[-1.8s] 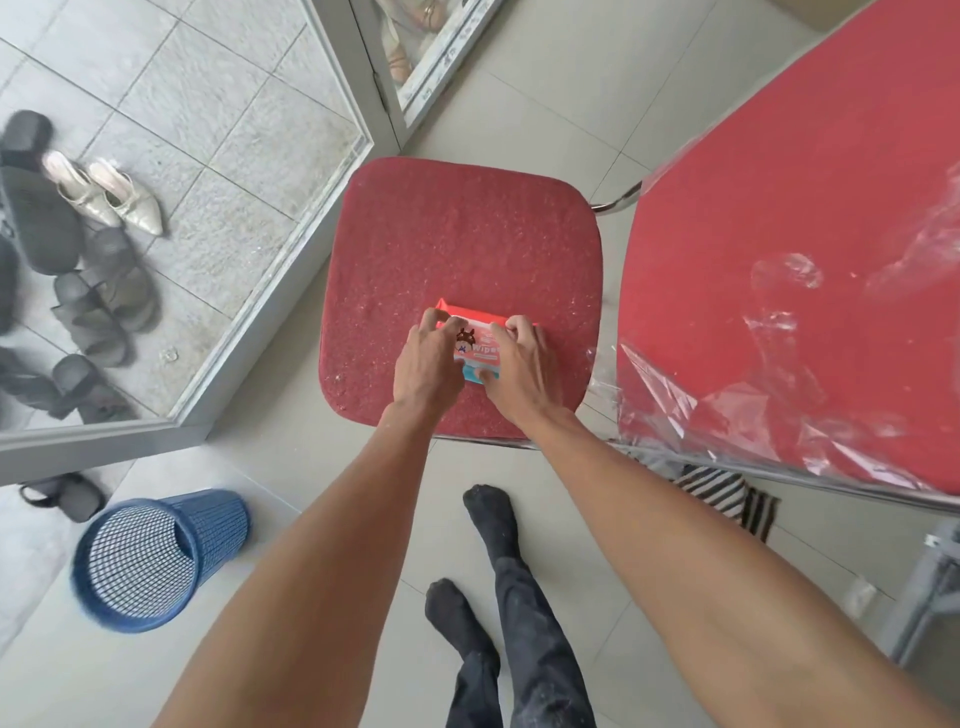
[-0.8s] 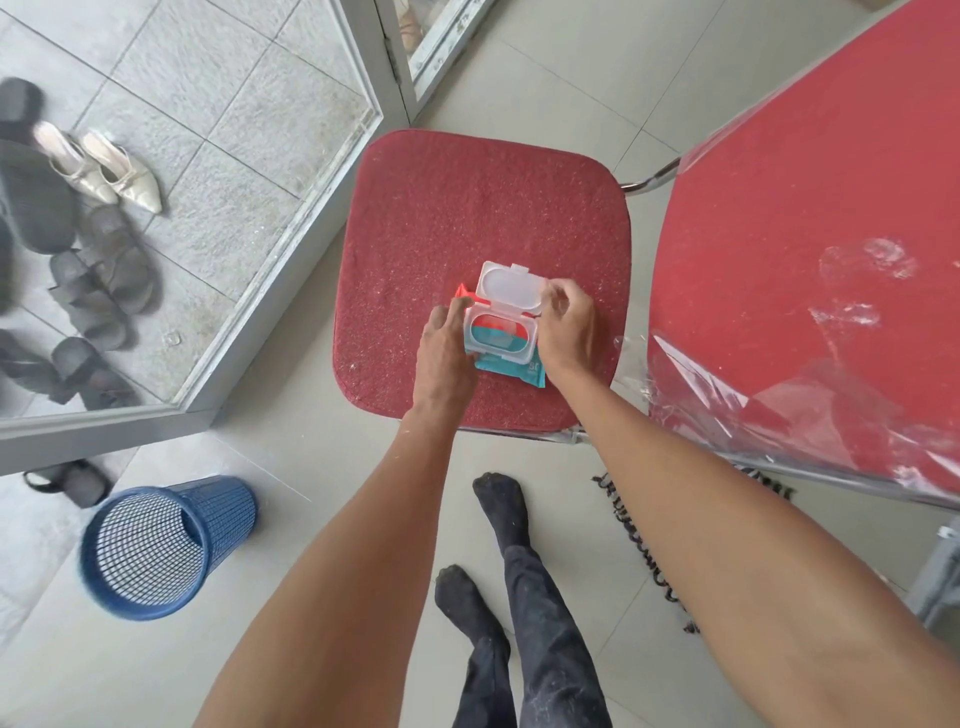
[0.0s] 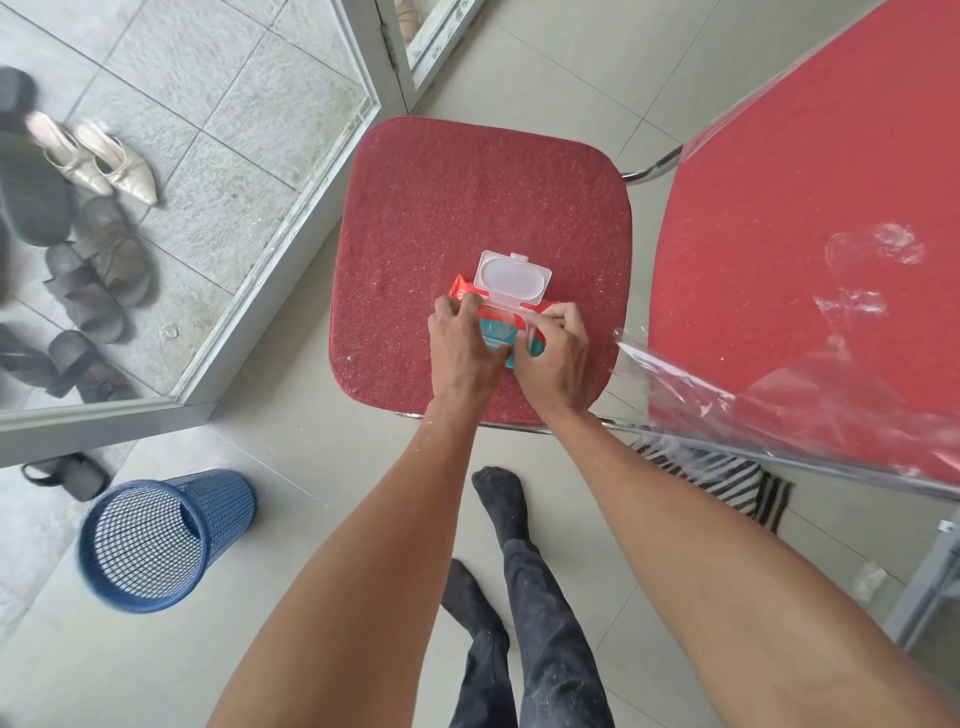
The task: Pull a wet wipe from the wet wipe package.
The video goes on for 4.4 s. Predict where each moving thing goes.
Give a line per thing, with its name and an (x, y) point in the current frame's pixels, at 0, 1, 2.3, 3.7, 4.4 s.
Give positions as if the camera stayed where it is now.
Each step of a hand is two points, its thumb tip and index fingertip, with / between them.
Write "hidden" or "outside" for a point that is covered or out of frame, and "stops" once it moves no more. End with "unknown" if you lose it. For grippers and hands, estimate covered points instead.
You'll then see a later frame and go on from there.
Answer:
red and teal wet wipe package: (502, 323) (499, 324) (500, 328) (498, 332) (483, 334)
white wet wipe: hidden hidden (567, 267) (504, 335) (481, 275)
left hand: (513, 345)/(479, 301) (463, 312)/(462, 328) (504, 370)/(502, 317) (469, 400)/(486, 340) (447, 323)/(424, 257)
right hand: (526, 337)/(522, 320) (498, 327)/(499, 317) (592, 291)/(588, 287) (530, 345)/(529, 347) (517, 279)/(517, 285)

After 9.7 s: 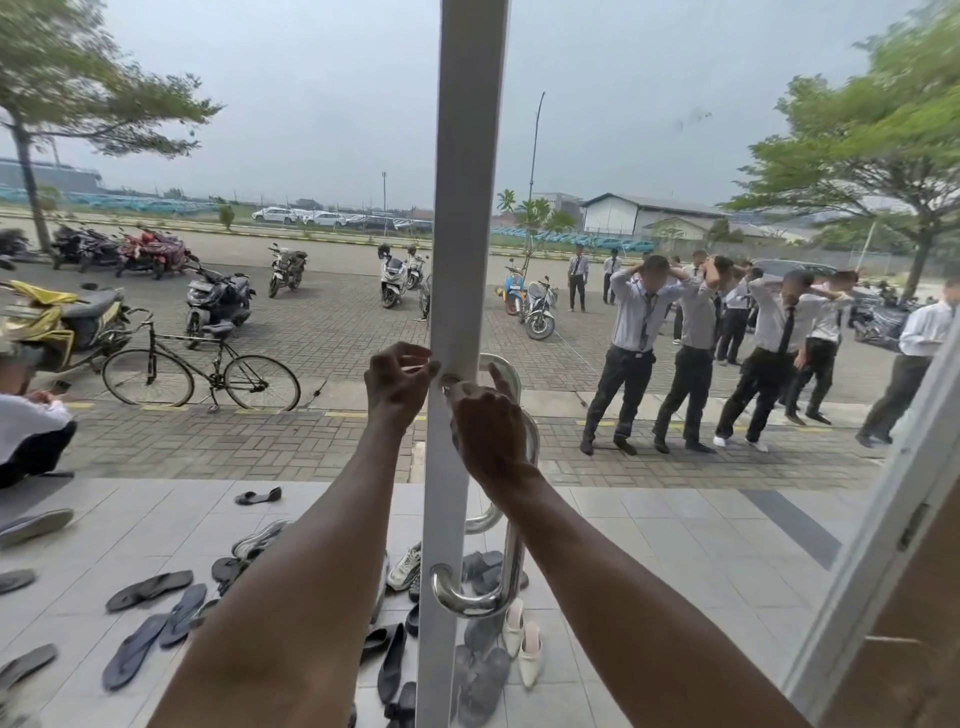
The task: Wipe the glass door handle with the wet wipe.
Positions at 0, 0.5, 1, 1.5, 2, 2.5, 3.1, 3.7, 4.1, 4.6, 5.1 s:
white wet wipe: (453, 387) (454, 382) (463, 394) (517, 418) (517, 418) (512, 413) (528, 434) (528, 464) (523, 513) (524, 489) (517, 546)
left hand: (438, 367)/(429, 359) (426, 381)/(435, 353) (441, 380)/(443, 361) (441, 384)/(450, 377) (445, 393)/(461, 388) (447, 410)/(469, 393) (460, 423)/(477, 398) (466, 422)/(476, 396) stops
right hand: (469, 407)/(458, 395) (463, 396)/(451, 397) (473, 409)/(466, 391) (516, 429)/(523, 410) (514, 432)/(519, 418) (505, 426)/(517, 405) (516, 430)/(536, 419) (514, 452)/(533, 458) (507, 502)/(527, 507) (512, 478)/(532, 480) (505, 533)/(522, 540)

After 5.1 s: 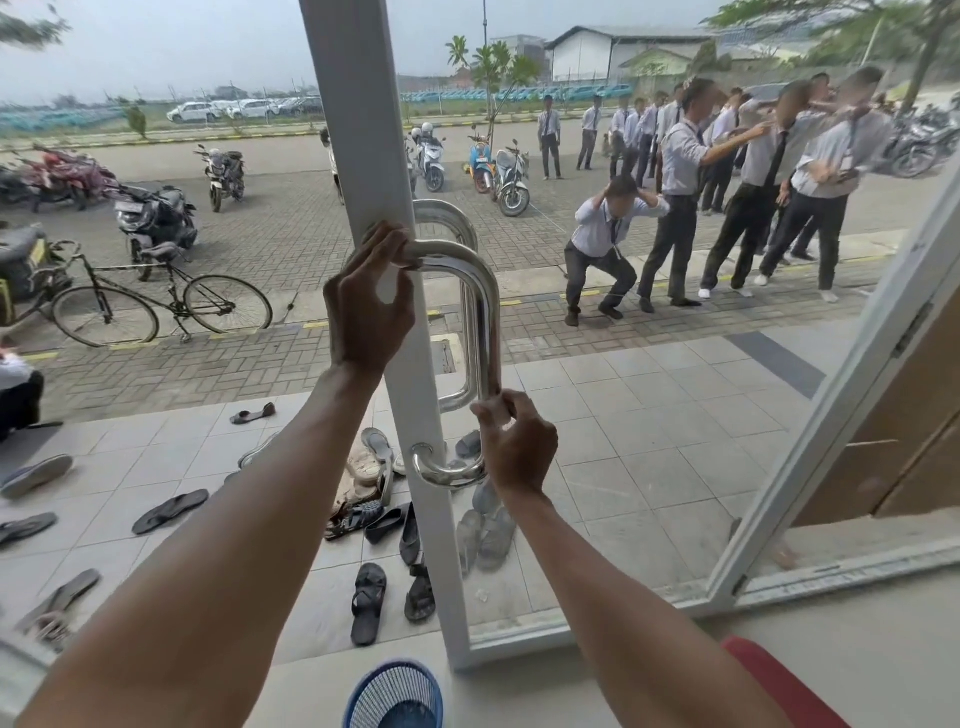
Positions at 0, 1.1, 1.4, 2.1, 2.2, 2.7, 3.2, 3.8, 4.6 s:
white wet wipe: (490, 410) (490, 462) (489, 432) (487, 466) (479, 472) (474, 473) (471, 469) (466, 475) (465, 480)
left hand: (399, 269)/(403, 235) (392, 380)/(411, 327) (394, 390)/(406, 348) (402, 415)/(406, 370) (402, 416)/(406, 371) (394, 415)/(404, 371) (401, 430)/(409, 383) (404, 465)/(407, 425) (447, 472)/(442, 490)
right hand: (475, 399)/(495, 403) (477, 453)/(499, 453) (475, 421)/(497, 420) (476, 455)/(491, 460) (468, 463)/(480, 471) (463, 463)/(471, 471) (457, 463)/(469, 480) (462, 467)/(481, 480) (474, 464)/(479, 484)

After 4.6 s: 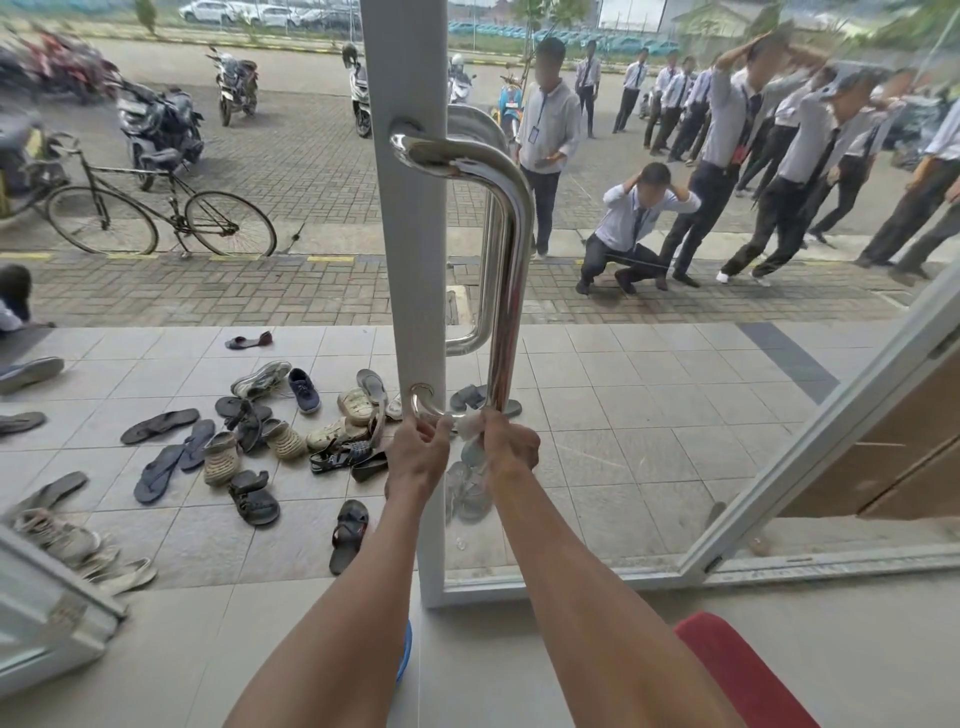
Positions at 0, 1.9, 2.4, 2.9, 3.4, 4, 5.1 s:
white wet wipe: (466, 425) hidden (459, 429) (430, 417) (412, 392) (426, 404) (423, 413)
right hand: (479, 410)/(481, 432) (481, 377)/(494, 372) stops

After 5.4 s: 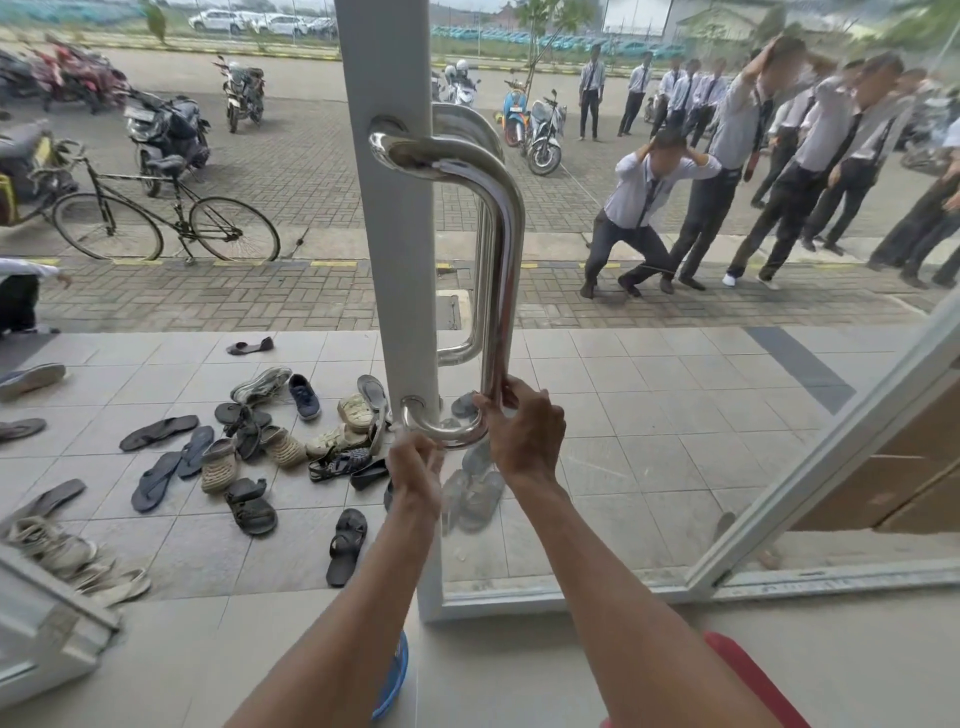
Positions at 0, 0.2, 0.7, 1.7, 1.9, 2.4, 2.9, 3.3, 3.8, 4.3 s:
white wet wipe: (417, 438) (412, 438) (396, 428) (392, 423) (420, 442) (413, 438) (418, 444) (457, 450) (451, 451) (391, 430)
left hand: (438, 448)/(436, 425) (422, 441)/(430, 420) (389, 407)/(421, 418) (352, 395)/(413, 415) (389, 404)/(444, 417) (368, 405)/(433, 416) (376, 405)/(426, 403) (428, 429)/(455, 447) (404, 422)/(460, 452) (407, 430)/(416, 440)
right hand: (474, 393)/(488, 383) (472, 393)/(488, 386) (473, 392)/(487, 386) (478, 391)/(487, 384) (475, 391)/(486, 387) (475, 390)/(486, 385) (477, 390)/(488, 382) (476, 393)/(488, 385) (498, 466)/(485, 470) (489, 436)/(497, 416)

